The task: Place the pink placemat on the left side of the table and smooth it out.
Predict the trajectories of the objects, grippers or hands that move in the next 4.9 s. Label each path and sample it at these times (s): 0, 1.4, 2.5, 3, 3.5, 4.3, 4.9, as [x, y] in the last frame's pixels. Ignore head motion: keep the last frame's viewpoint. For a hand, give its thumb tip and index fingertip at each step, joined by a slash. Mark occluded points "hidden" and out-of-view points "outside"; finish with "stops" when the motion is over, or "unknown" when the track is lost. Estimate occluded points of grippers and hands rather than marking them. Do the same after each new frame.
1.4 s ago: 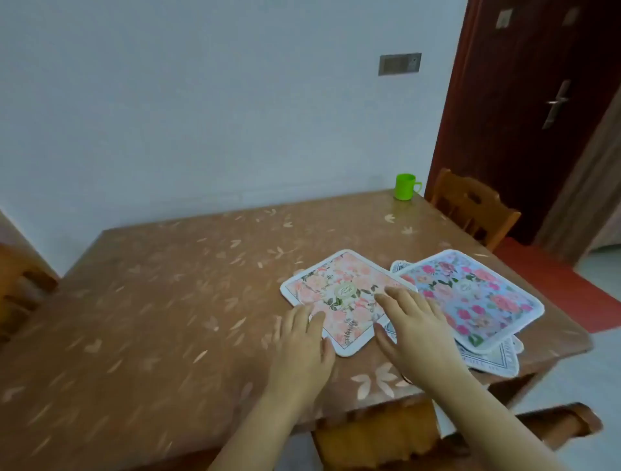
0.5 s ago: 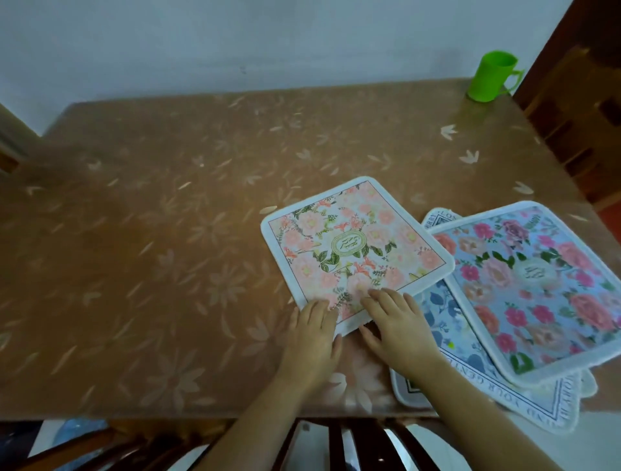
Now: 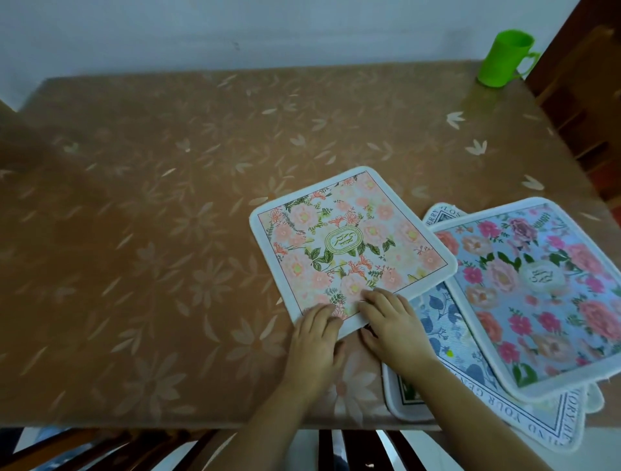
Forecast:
pink floral placemat: [345, 243] [238, 278] [99, 284] [99, 284] [99, 283] [95, 285] [100, 287]
left hand: [341, 348]/[339, 324] [164, 353]/[161, 349] [5, 370]/[3, 367] [18, 386]/[13, 377] [51, 387]/[46, 376] [69, 366]/[74, 364] [47, 378]/[46, 374]
right hand: [366, 334]/[362, 307] [273, 355]/[272, 350] [94, 369]/[99, 363] [96, 379]/[100, 363] [100, 372]/[110, 361] [104, 372]/[109, 367] [112, 356]/[113, 352]

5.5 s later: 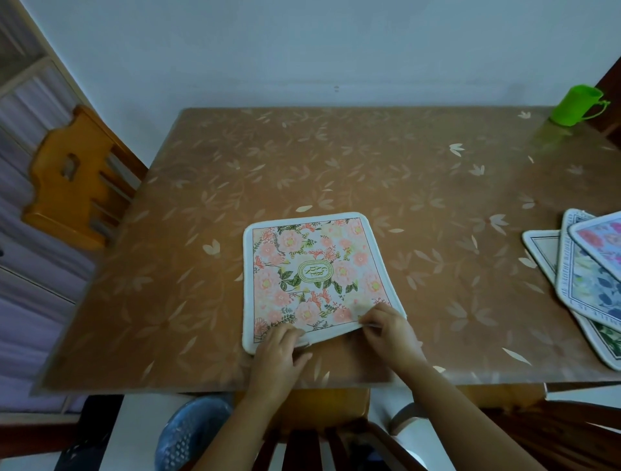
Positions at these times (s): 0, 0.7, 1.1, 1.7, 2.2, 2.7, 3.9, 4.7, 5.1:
pink floral placemat: [314, 273] [336, 276] [349, 278] [360, 280] [327, 273] [290, 276] [306, 276] stops
left hand: [305, 356]/[303, 337] [340, 347]/[339, 345] [340, 355]/[339, 349] [358, 350]/[361, 348] [318, 343]/[318, 341] [280, 351]/[276, 344] [285, 353]/[283, 352] [289, 354]/[283, 353] [293, 348]/[278, 335]
right hand: [368, 325]/[361, 321] [351, 344]/[349, 343] [394, 340]/[393, 338] [409, 357]/[404, 354] [369, 350]/[366, 348] [350, 352]/[353, 345] [373, 351]/[373, 344] [374, 354]/[373, 349] [360, 352]/[362, 339]

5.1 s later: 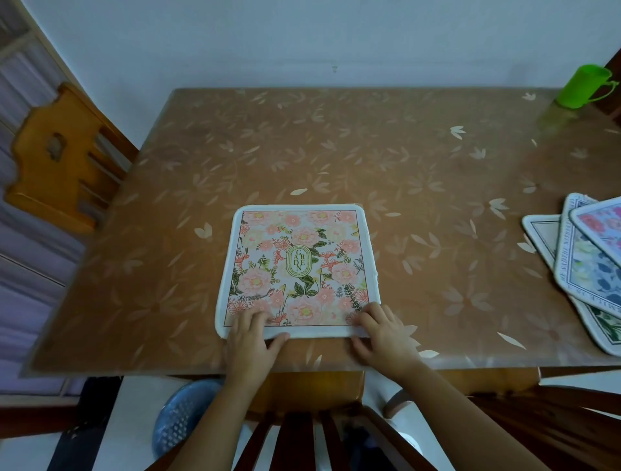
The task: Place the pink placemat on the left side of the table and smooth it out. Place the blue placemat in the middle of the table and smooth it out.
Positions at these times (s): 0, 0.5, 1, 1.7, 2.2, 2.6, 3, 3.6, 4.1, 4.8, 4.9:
left hand: [285, 332]/[271, 319] [287, 319]/[284, 291] [300, 249]/[292, 224] [284, 249]/[273, 223] [287, 308]/[275, 275] [297, 329]/[284, 296] [355, 344]/[346, 310] [544, 334]/[535, 302] outside outside outside
right hand: [353, 336]/[356, 323] [310, 314]/[310, 277] [305, 259]/[302, 228] [326, 245]/[336, 219] [327, 305]/[343, 269] [320, 337]/[336, 299] [384, 337]/[390, 299] [581, 336]/[588, 293] outside outside outside

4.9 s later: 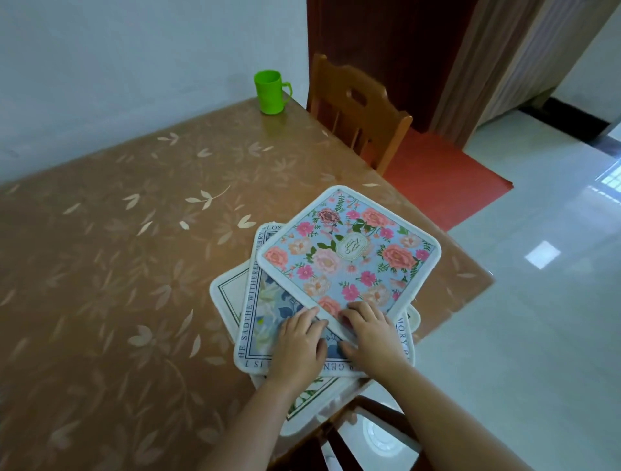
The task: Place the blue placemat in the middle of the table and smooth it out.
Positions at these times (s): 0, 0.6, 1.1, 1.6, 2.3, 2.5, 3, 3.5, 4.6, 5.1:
blue placemat with pink roses: [352, 247] [352, 248] [318, 272] [296, 293] [310, 296] [287, 309] [130, 453] hidden hidden hidden
left hand: [325, 333]/[326, 313] [325, 318]/[327, 315] [304, 348]/[300, 357] [293, 366]/[293, 364] [296, 351]/[293, 355] [273, 357]/[270, 357] outside unknown
right hand: [337, 339]/[340, 308] [343, 326]/[342, 316] [318, 341]/[312, 336] [308, 357]/[303, 354] [347, 347]/[344, 340] [311, 348]/[308, 345] outside unknown

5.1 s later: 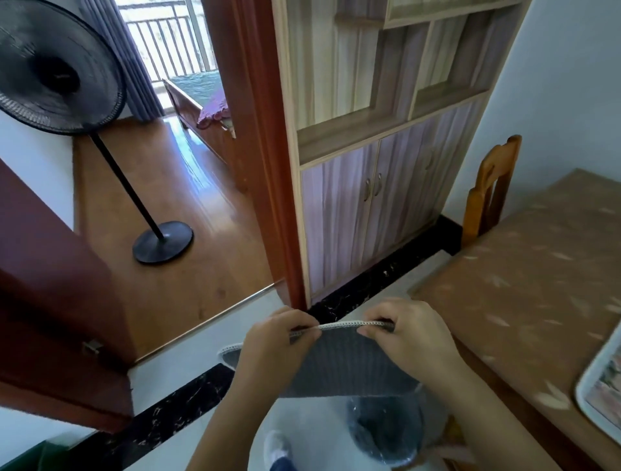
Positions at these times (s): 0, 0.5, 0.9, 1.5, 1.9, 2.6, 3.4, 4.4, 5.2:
blue placemat with pink roses: [330, 361] [312, 229] [359, 179] [433, 117] [479, 102] [575, 133] outside outside outside
left hand: [317, 330]/[324, 328] [310, 217]/[313, 216] [366, 165]/[369, 165] [447, 99]/[448, 96] [499, 84]/[501, 79] outside outside [589, 210]/[593, 207] [579, 201]/[582, 198]
right hand: [359, 327]/[360, 326] [342, 219]/[341, 216] [391, 172]/[391, 169] [468, 109]/[470, 104] [513, 95]/[514, 90] outside outside [565, 216]/[569, 219] [573, 203]/[575, 204]

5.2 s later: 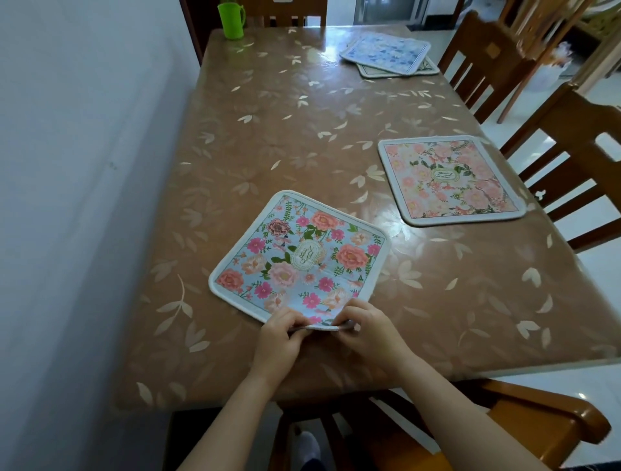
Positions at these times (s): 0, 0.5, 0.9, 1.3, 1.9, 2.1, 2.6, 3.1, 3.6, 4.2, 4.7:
blue placemat with pink roses: [307, 255] [292, 264] [281, 270] [282, 272] [306, 264] [347, 260] [345, 272] [313, 275] [294, 281] [293, 278] [308, 271]
left hand: [308, 328]/[310, 327] [277, 350]/[279, 349] [236, 360]/[236, 358] [249, 353]/[249, 352] [269, 340]/[273, 341] [294, 323]/[299, 319] [336, 325]/[338, 322] [282, 333]/[278, 319] [251, 352]/[254, 349] [273, 352]/[270, 353] [281, 350]/[280, 348]
right hand: [334, 328]/[337, 325] [293, 343]/[297, 340] [308, 329]/[307, 325] [300, 333]/[298, 330] [350, 312]/[350, 308] [376, 314]/[377, 312] [377, 328]/[377, 324] [330, 328]/[330, 324] [292, 350]/[292, 343] [324, 333]/[326, 328] [369, 316]/[369, 313]

